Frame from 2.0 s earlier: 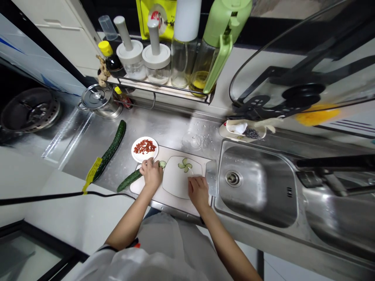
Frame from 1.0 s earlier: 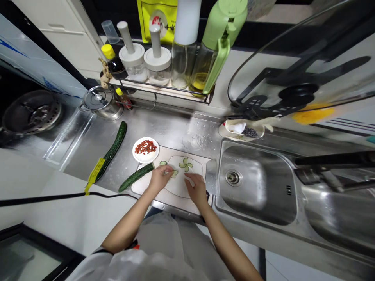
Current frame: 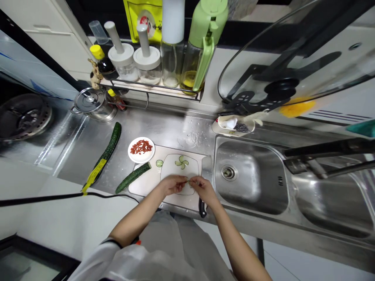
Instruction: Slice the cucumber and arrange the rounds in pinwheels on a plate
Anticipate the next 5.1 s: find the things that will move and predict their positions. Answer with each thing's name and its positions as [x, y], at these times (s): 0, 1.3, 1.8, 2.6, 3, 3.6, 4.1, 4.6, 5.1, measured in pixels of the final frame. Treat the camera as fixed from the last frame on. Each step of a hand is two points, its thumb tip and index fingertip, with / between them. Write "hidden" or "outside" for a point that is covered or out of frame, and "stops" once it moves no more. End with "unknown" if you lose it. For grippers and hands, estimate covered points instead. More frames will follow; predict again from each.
thin cucumber slice: [187, 181] [191, 175] stops
left hand: [189, 178]/[187, 180] [188, 177]/[190, 176] [189, 179]/[191, 178] [190, 179]/[191, 176] [189, 178]/[192, 176] [160, 166]/[159, 161] [158, 166]/[158, 162] [158, 166]/[159, 162] [159, 166]/[163, 161]
right hand: [191, 181]/[189, 183] [194, 175]/[195, 173] [199, 184]/[197, 178] [197, 185]/[195, 177] [196, 185]/[195, 177] [195, 186]/[193, 178] [192, 187]/[190, 180] stops

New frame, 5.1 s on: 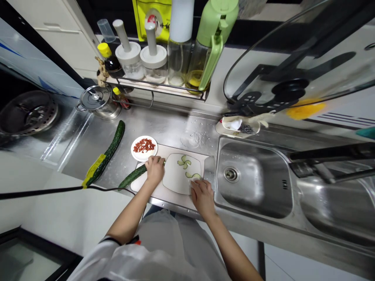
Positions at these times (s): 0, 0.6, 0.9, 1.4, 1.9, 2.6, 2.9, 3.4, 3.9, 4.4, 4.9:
thin cucumber slice: hidden hidden [162, 162] [187, 184] [189, 186] [191, 185] [192, 183] [195, 178] [193, 176] stops
left hand: [162, 165]/[165, 160] [162, 164]/[164, 163] [159, 166]/[162, 165] [187, 185]/[187, 182] [190, 185]/[190, 181] [193, 182]/[189, 186] [194, 185]/[189, 183] [193, 179]/[191, 178] [190, 174]/[192, 175] [190, 173]/[191, 170] [191, 173]/[191, 175]
right hand: [194, 188]/[191, 182] [193, 188]/[190, 182] [194, 188]/[191, 182] [192, 187]/[188, 185] [192, 187]/[190, 186] [195, 187]/[192, 187] [195, 187]/[193, 187] [197, 183]/[196, 183] [197, 180]/[193, 178] stops

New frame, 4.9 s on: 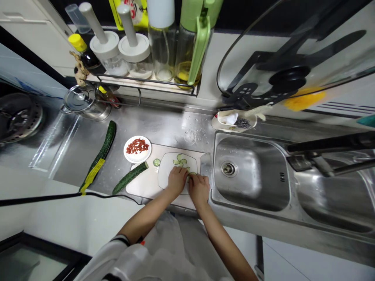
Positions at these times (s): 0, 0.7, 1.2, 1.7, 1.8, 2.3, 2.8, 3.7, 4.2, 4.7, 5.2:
thin cucumber slice: hidden hidden hidden hidden hidden hidden [157, 162] [176, 182] stops
left hand: [187, 172]/[187, 173] [186, 172]/[186, 173] [174, 169]/[176, 168] [154, 165]/[154, 159] [154, 165]/[155, 159] [155, 164]/[155, 160] [154, 163]/[155, 163] [173, 179]/[174, 179] [177, 180]/[176, 178] [175, 178]/[176, 177] [174, 178]/[175, 178]
right hand: [191, 178]/[190, 177] [192, 179]/[191, 177] [195, 182]/[193, 180] [191, 185]/[189, 184] [190, 186]/[188, 184] [191, 187]/[188, 186] [190, 188]/[187, 187] [179, 183]/[178, 183] [180, 185]/[178, 185] stops

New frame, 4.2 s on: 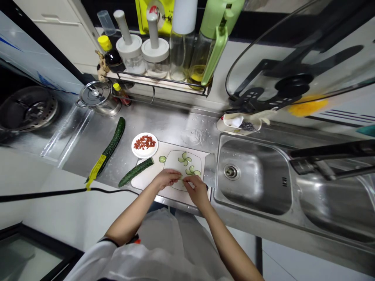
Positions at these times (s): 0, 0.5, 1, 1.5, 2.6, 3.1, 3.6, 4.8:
left hand: [183, 176]/[181, 175] [180, 175]/[181, 174] [178, 175]/[180, 175] [179, 176]/[179, 176] [164, 164]/[164, 162] [161, 161]/[161, 158] stops

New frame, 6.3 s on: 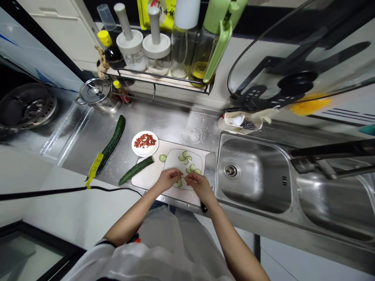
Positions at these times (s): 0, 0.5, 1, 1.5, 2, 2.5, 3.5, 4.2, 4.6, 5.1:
left hand: [181, 177]/[183, 175] [183, 175]/[182, 173] [182, 175]/[180, 168] [174, 180]/[179, 178] [174, 179]/[178, 176] [175, 178]/[177, 180] [175, 181]/[177, 181] [160, 162]/[160, 160] [161, 159]/[159, 157] [162, 160]/[163, 160]
right hand: [186, 178]/[185, 180] [185, 180]/[184, 181] [185, 179]/[184, 182] [185, 179]/[184, 179] [184, 177]/[185, 177] [184, 178]/[186, 179] [188, 184]/[184, 179] stops

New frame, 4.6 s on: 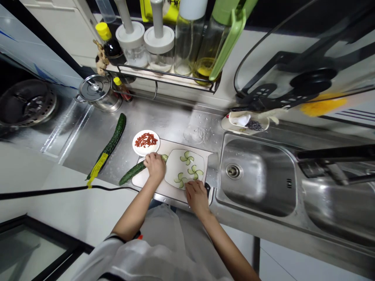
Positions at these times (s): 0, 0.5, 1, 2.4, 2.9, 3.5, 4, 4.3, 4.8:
thin cucumber slice: hidden [165, 158] [174, 166] [176, 168] [173, 164] stops
left hand: [162, 159]/[160, 157] [163, 160]/[164, 160] [171, 167]/[172, 166] [173, 167]/[172, 166] [167, 165]/[170, 164] [167, 165]/[170, 162] [167, 165]/[169, 162] [167, 165]/[169, 162] [162, 160]/[162, 156]
right hand: [188, 188]/[184, 184] [188, 187]/[184, 185] [184, 175]/[181, 169] [182, 169]/[179, 170] [179, 164]/[179, 165] [179, 165]/[178, 165] [179, 171]/[177, 166] stops

